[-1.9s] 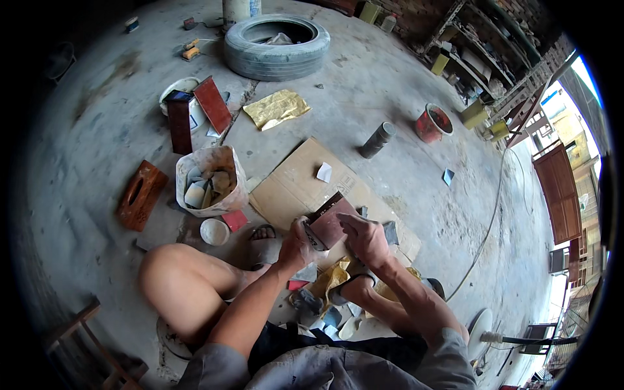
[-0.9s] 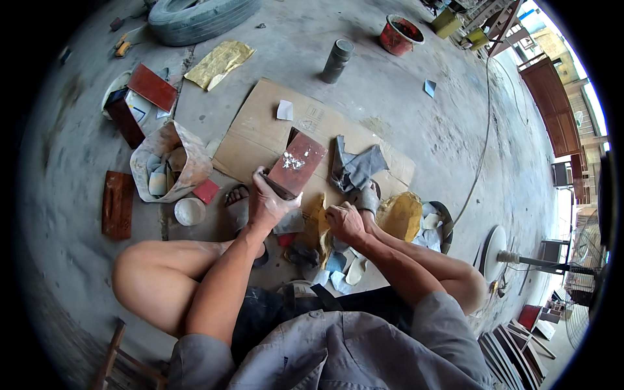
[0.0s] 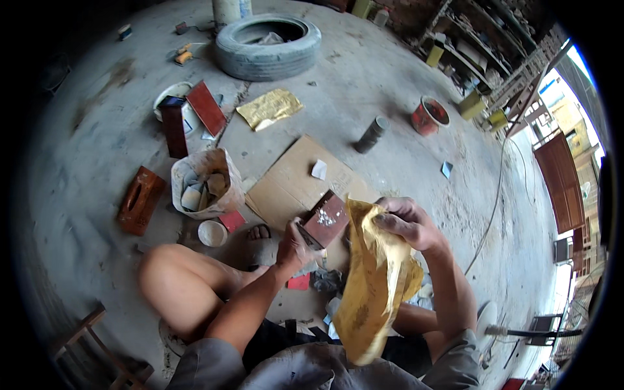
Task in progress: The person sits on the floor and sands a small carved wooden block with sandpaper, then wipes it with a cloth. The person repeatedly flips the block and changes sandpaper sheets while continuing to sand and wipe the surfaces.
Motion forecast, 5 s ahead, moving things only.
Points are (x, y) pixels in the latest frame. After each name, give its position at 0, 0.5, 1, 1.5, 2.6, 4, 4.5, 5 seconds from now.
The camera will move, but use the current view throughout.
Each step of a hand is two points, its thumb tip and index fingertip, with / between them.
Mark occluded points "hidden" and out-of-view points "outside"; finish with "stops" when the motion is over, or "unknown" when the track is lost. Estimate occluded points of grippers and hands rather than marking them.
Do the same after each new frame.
carved reddish wooden box: (325, 220) (310, 221) hidden hidden hidden hidden hidden hidden
yellow sandpaper sheet: (375, 278) (338, 236) (307, 237) (324, 227) (328, 232) (319, 235) (320, 217) (326, 247)
left hand: (321, 245)/(299, 221) (315, 234)/(303, 217) (314, 236)/(307, 219) (317, 236)/(308, 216) (325, 242)/(323, 231) (322, 244)/(317, 232) (327, 249)/(314, 234) (329, 251)/(311, 234)
right hand: (374, 222)/(364, 226) (351, 192)/(348, 183) (323, 222)/(338, 191) (317, 188)/(333, 168) (308, 216)/(307, 183) (297, 211)/(300, 179) (301, 201)/(307, 170) (306, 226)/(309, 193)

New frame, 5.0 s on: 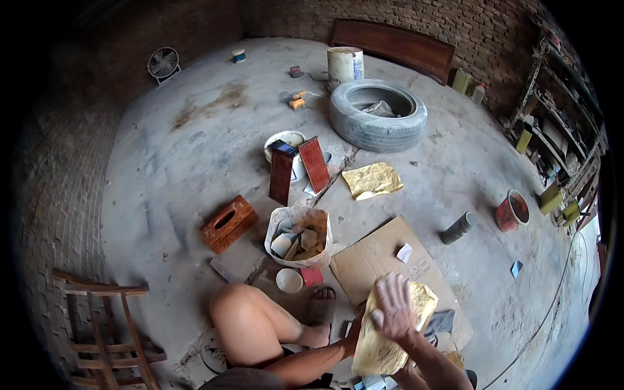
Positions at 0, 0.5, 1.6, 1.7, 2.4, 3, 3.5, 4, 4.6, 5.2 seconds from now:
carved reddish wooden box: hidden (368, 309) hidden hidden hidden hidden (405, 285) (403, 306) (401, 312) (400, 304)
yellow sandpaper sheet: (392, 328) (405, 301) (392, 310) (379, 318) (389, 316) (398, 317) (390, 327) (411, 354) (405, 368) (393, 345)
left hand: (391, 329)/(380, 309) (393, 327)/(383, 306) (382, 328)/(380, 302) (380, 327)/(378, 301) (381, 328)/(382, 304) (386, 329)/(383, 301) (385, 330)/(374, 303) (384, 322)/(384, 306) (392, 332)/(397, 314) (380, 318)/(377, 301)
right hand: (380, 303)/(392, 275) (395, 278)/(412, 254) (371, 285)/(387, 257) (357, 298)/(370, 268) (372, 296)/(388, 267) (380, 294)/(402, 268) (380, 326)/(382, 304) (427, 353)/(430, 335) (423, 368)/(429, 352) (411, 331)/(408, 315)

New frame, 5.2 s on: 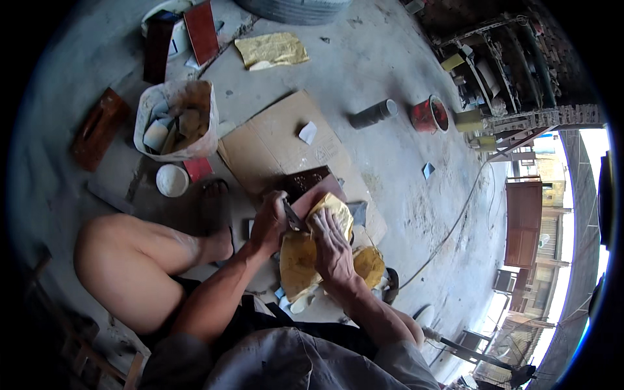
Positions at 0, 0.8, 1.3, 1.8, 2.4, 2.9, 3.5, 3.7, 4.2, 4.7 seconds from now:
carved reddish wooden box: (310, 195) (305, 178) (304, 177) (287, 194) (284, 201) hidden hidden hidden hidden hidden
yellow sandpaper sheet: (312, 249) (303, 241) (307, 239) (324, 198) (324, 189) (308, 197) (313, 205) (325, 191) (312, 212) (322, 200)
left hand: (288, 213)/(282, 192) (291, 215)/(283, 194) (293, 219)/(284, 193) (313, 225)/(300, 193) (315, 232)/(302, 196) (306, 223)/(289, 190) (307, 222)/(286, 183) (306, 227)/(288, 191) (282, 210)/(277, 186) (297, 219)/(281, 185)
right hand: (330, 230)/(325, 211) (307, 227)/(300, 204) (314, 221)/(307, 202) (332, 155)/(356, 144) (331, 151)/(351, 132) (279, 180)/(302, 143) (274, 191)/(296, 155) (309, 163)/(335, 135) (281, 187)/(307, 155) (335, 167)/(363, 164)

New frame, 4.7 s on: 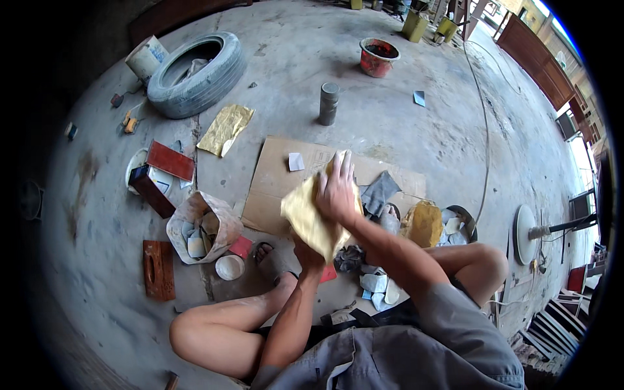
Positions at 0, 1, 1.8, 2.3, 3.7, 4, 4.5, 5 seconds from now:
carved reddish wooden box: hidden (313, 215) (320, 214) (330, 213) (320, 226) (304, 229) (344, 240) (351, 254)
yellow sandpaper sheet: (318, 210) (377, 244) stops
left hand: (330, 231)/(301, 217) (344, 236)/(318, 223) (353, 237)/(324, 221) (355, 238)/(328, 219) (328, 250)/(298, 221) (312, 254)/(286, 240) (340, 285)/(313, 261) (343, 297)/(319, 272)
right hand: (319, 174)/(340, 153) (310, 195)/(308, 165) (320, 199)/(317, 164) (367, 157)/(374, 149) (337, 219)/(337, 206) (326, 258)/(326, 237) (377, 237)/(354, 240) (366, 237)/(352, 235)

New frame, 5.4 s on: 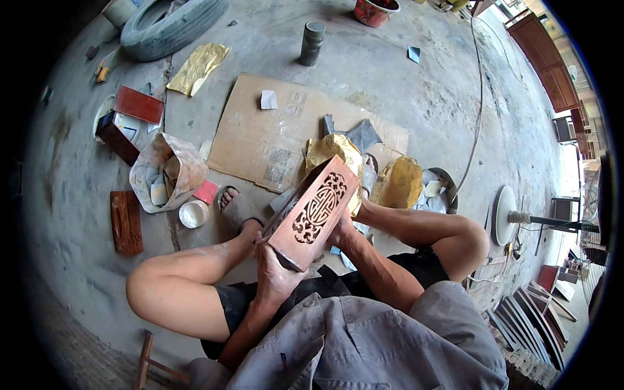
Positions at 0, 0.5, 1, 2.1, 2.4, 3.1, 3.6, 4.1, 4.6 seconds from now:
carved reddish wooden box: (312, 212) (270, 195) (283, 196) (296, 202) (293, 203) (280, 199) (290, 199) (295, 199) (288, 215)
yellow sandpaper sheet: (334, 156) (331, 173) (355, 147) (339, 153) (342, 166) (310, 172) (308, 170) (318, 136) (288, 180)
left hand: (307, 261)/(278, 235) (281, 245)/(248, 232) (291, 237)/(261, 224) (298, 240)/(273, 230) (294, 239)/(270, 230) (273, 234)/(245, 220) (290, 238)/(262, 225) (293, 236)/(268, 225) (292, 239)/(268, 232)
right hand: (331, 193)/(316, 193) (330, 194)/(342, 181) (358, 162)/(362, 158) (317, 170)/(335, 148) (330, 169)/(346, 157) (305, 173)/(305, 178) (304, 173)/(306, 174) (329, 133)/(330, 134) (293, 174)/(301, 172)

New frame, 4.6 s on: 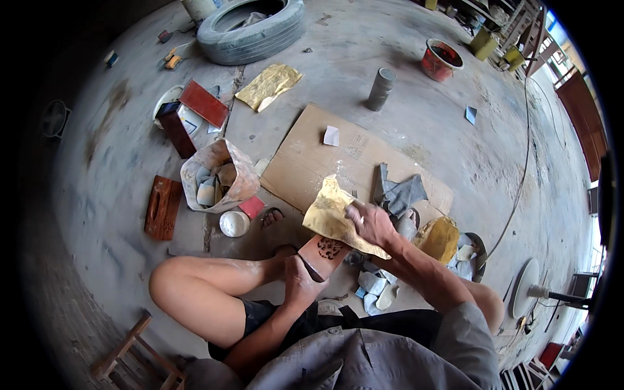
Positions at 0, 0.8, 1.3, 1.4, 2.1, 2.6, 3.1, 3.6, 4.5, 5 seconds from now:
carved reddish wooden box: (328, 250) (334, 246) (329, 253) (329, 253) (326, 259) (356, 212) (315, 280) (324, 261) (359, 209) (328, 257)
yellow sandpaper sheet: (337, 216) (357, 203) (354, 206) (345, 208) (333, 215) (317, 243) (335, 232) (356, 208) (330, 241) (360, 224)
left hand: (325, 273)/(305, 260) (327, 280)/(304, 259) (325, 283)/(302, 265) (326, 284)/(302, 265) (329, 280)/(308, 266) (326, 287)/(306, 262) (327, 281)/(306, 264) (327, 282)/(304, 264) (329, 288)/(309, 260) (326, 284)/(305, 270)
right hand: (344, 212)/(351, 213) (346, 193)/(344, 191) (329, 212)/(332, 190) (331, 204)/(336, 184) (312, 214)/(319, 191) (293, 258)/(291, 226) (305, 244)/(310, 215) (315, 224)/(326, 196) (299, 233)/(305, 209) (334, 205)/(352, 192)

